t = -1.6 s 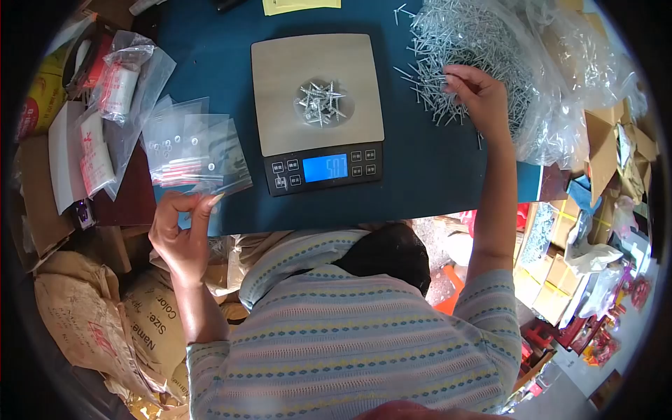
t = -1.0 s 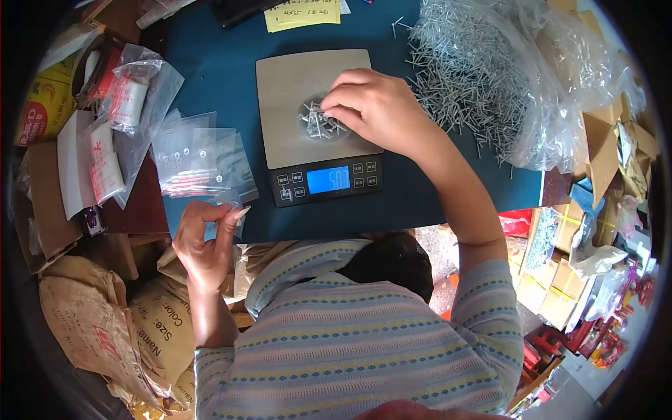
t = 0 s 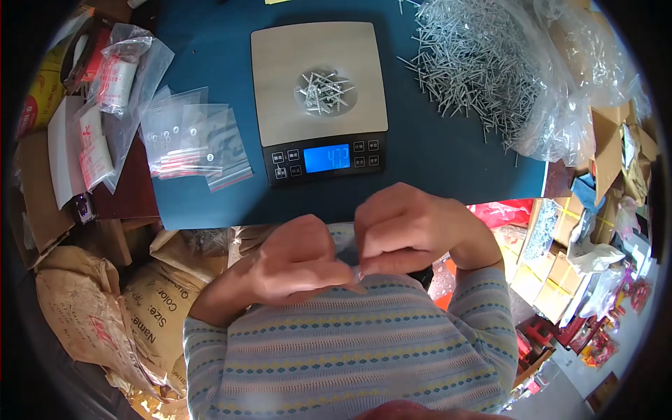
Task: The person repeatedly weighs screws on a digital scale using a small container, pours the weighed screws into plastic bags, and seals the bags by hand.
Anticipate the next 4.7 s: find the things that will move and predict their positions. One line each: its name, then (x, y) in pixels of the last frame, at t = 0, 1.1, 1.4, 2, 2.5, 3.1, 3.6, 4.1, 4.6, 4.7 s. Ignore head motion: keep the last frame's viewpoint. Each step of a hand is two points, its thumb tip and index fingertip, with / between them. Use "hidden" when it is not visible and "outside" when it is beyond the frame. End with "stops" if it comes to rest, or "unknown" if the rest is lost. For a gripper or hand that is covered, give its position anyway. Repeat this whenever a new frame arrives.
small translucent plastic cup: (324, 92) (339, 103) (336, 155) (337, 98) stops
small clear zip bag: (351, 262) (301, 166) (325, 175) (314, 173) (339, 206) (313, 220) hidden hidden hidden hidden
bunch of silver screws: hidden hidden hidden hidden hidden hidden (445, 77) (470, 73) (373, 80) (343, 91)
bunch of silver screws: (322, 91) (334, 98) (329, 120) (318, 173) (316, 192) (313, 212) hidden hidden hidden hidden
left hand: (349, 282)/(352, 272) (293, 191)/(296, 184) (321, 185)/(333, 173) (300, 193)/(296, 186) (329, 216)/(328, 210) (285, 251)/(270, 251) (222, 232)/(219, 223) (226, 220)/(223, 208) (227, 214)/(221, 203) (222, 213)/(217, 201)
right hand: (366, 276)/(373, 259) (334, 141)/(333, 77) (354, 169)/(319, 146) (352, 172)/(344, 131) (347, 219)/(368, 212) (363, 216)/(375, 194) (432, 79)/(446, 60) (467, 78)/(466, 68) (379, 85)/(371, 68) (347, 93)/(337, 80)

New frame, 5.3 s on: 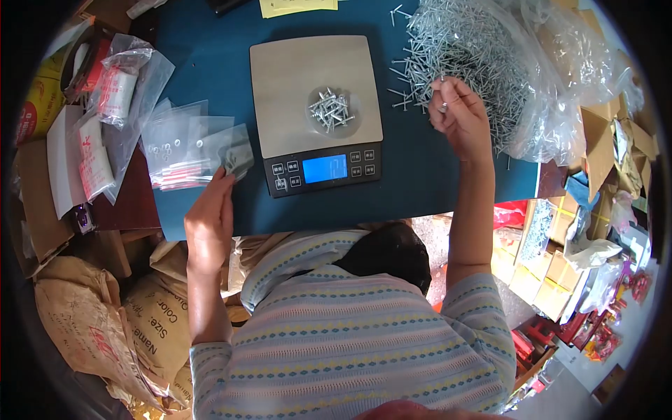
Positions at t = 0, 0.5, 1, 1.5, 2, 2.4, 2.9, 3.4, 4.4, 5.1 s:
small translucent plastic cup: (333, 110) (333, 110) (333, 110) (333, 110) (333, 110) (344, 113) (345, 178) (343, 112) stops
small clear zip bag: (229, 152) (233, 153) (263, 170) (353, 247) (360, 241) (324, 202) (321, 193) (322, 184) (339, 244) hidden
bunch of silver screws: (330, 109) (330, 109) (330, 109) (330, 109) (330, 109) (334, 110) (331, 141) (326, 183) (345, 241) hidden
left hand: (224, 191)/(227, 176) (207, 191)/(210, 178) (238, 200)/(243, 189) (347, 260)/(345, 253) (349, 277)/(330, 270) (326, 224)/(327, 217) (329, 198)/(344, 187) (316, 198)/(314, 196) (321, 262)/(303, 262) (211, 215)/(217, 196)
right hand: (445, 83)/(430, 85) (429, 89)/(416, 89) (395, 73)/(360, 71) (368, 253)/(356, 224) (372, 192)/(377, 181) (333, 148)/(342, 87) (349, 180)/(325, 172) (356, 166)/(357, 109) (357, 268)/(389, 248) (416, 93)/(422, 72)

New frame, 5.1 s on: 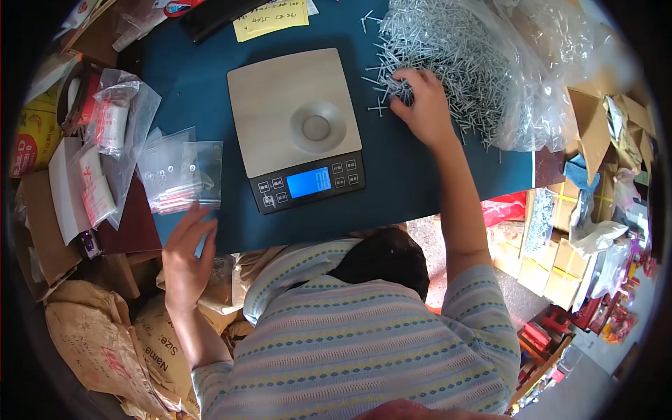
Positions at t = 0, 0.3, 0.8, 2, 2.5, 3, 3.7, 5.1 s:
small translucent plastic cup: (317, 127) (317, 127) (317, 127) (317, 127) (317, 127) (317, 127) (317, 127) (325, 114)
small clear zip bag: (203, 175) (203, 169) (212, 174) (220, 196) (228, 198) (279, 212) (330, 259) (296, 177)
bunch of silver screws: (402, 91) (419, 83) (421, 79) (316, 124) (316, 124) (316, 124) (316, 124) (305, 177)
left hand: (206, 235)/(209, 216) (204, 206)/(209, 187) (211, 202)/(211, 191) (193, 212)/(194, 200) (204, 219)/(207, 205) (260, 224)/(263, 214) (335, 286)/(321, 281) (298, 197)/(298, 194)
right hand: (393, 98)/(397, 76) (415, 90)/(414, 79) (422, 78)/(418, 69) (402, 105)/(408, 88) (425, 90)/(422, 80) (359, 120)/(356, 91) (351, 253)/(364, 241) (332, 144)/(326, 89)

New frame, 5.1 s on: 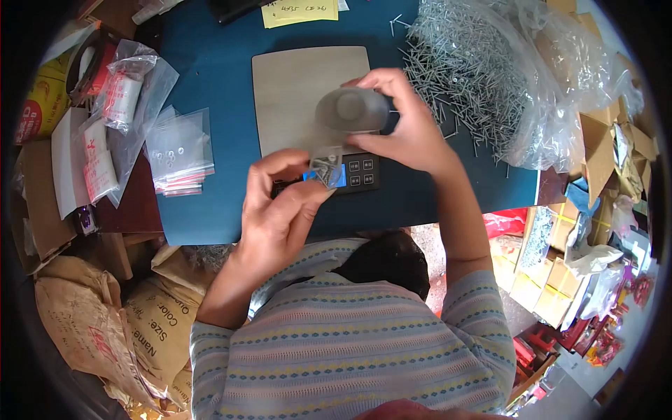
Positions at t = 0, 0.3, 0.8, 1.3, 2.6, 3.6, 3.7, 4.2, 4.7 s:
small translucent plastic cup: (352, 111) (339, 127) stops
small clear zip bag: (327, 171) (326, 185) (330, 217) (305, 241) hidden hidden hidden hidden hidden
stack of clear zip bags: (180, 152) (180, 152) (180, 152) (180, 152) (203, 153) (202, 159) stops
bunch of silver screws: (327, 172) (324, 188) (315, 210) (306, 234) hidden hidden hidden hidden hidden
bunch of silver screws: hidden hidden hidden hidden (415, 85) (338, 127) stops
left hand: (319, 192)/(321, 189) (314, 202)/(312, 189) (331, 232)/(330, 226) (285, 272)/(266, 273) (242, 192)/(243, 173) (187, 188)/(194, 163) (183, 191)/(190, 165) (194, 195)/(199, 174) (230, 209)/(225, 210)
right hand: (355, 142)/(356, 86) (351, 180)/(351, 160) (335, 236)/(358, 225) (363, 228)/(370, 208) (413, 99)/(409, 85) (374, 106)/(368, 99) (372, 108)/(367, 101) (349, 131)/(343, 109) (358, 117)/(348, 108)

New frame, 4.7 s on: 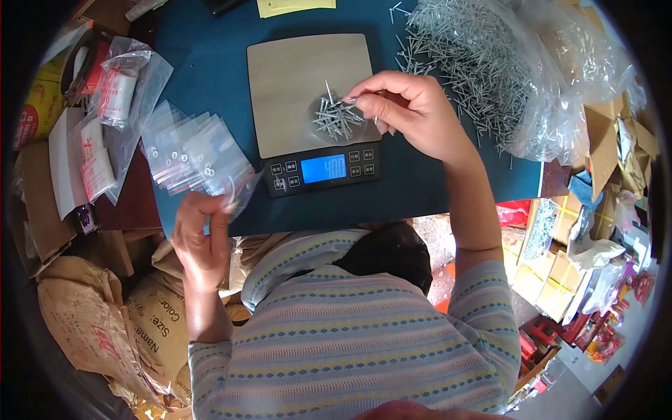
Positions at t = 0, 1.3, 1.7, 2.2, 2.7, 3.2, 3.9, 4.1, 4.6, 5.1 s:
small translucent plastic cup: (337, 117) (337, 117) (337, 117) (333, 114) (328, 122) (319, 116) (328, 170) (348, 153) (343, 98) (347, 93)
small clear zip bag: (237, 192) (286, 213) (276, 192) (262, 188) (267, 182) (261, 179) (315, 186) (307, 169) (283, 163) (288, 187)
bunch of silver screws: (336, 117) (336, 117) (336, 117) (334, 114) (328, 122) (321, 116) (311, 156) (308, 167) (285, 166) (290, 190)
left hand: (227, 203)/(221, 204) (293, 235)/(275, 244) (280, 223)/(271, 225) (267, 214)/(262, 213) (263, 202)/(258, 200) (254, 200)/(250, 197) (311, 198)/(320, 188) (305, 195)/(313, 186) (288, 187)/(283, 183) (295, 214)/(292, 210)
right hand: (357, 106)/(346, 96) (378, 154)/(380, 158) (377, 119)/(368, 101) (354, 142)/(333, 77) (353, 147)/(325, 86) (341, 164)/(345, 72) (345, 188)/(302, 161) (361, 166)/(327, 133) (344, 128)/(352, 71) (324, 143)/(329, 133)

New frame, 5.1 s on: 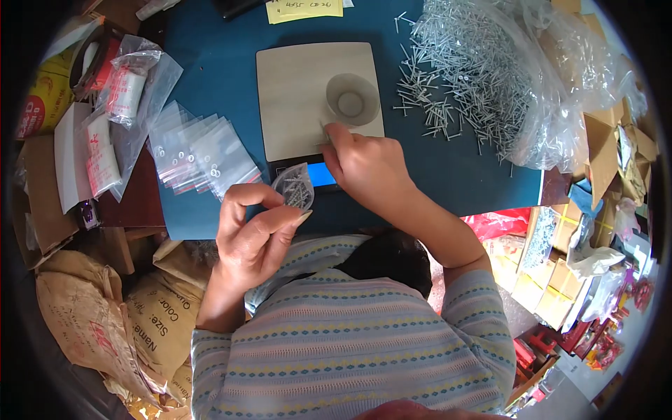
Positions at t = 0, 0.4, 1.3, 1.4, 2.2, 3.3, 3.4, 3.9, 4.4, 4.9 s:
small clear zip bag: (294, 189) (295, 185) (329, 200) (330, 216) (225, 251) hidden hidden hidden hidden hidden
bunch of silver screws: (296, 192) (297, 189) (331, 193) hidden hidden hidden hidden hidden hidden hidden
bunch of silver screws: hidden hidden hidden hidden hidden (404, 78) (375, 82) (352, 101) stops
left hand: (300, 215)/(297, 211) (300, 213)/(298, 207) (320, 222)/(320, 212) (322, 226)/(322, 218) (212, 262)/(214, 255) (248, 225)/(248, 216) (249, 225)/(248, 218) (253, 208)/(251, 200) (243, 113)/(242, 97) (293, 175)/(298, 162)
right hand: (329, 149)/(334, 138) (327, 155)/(338, 145) (336, 222)/(346, 212) (336, 231)/(355, 220) (417, 132)/(429, 78) (398, 52)/(406, 57) (370, 54)/(380, 60) (358, 71)/(366, 73) (456, 94)/(438, 99) (415, 140)/(386, 158)

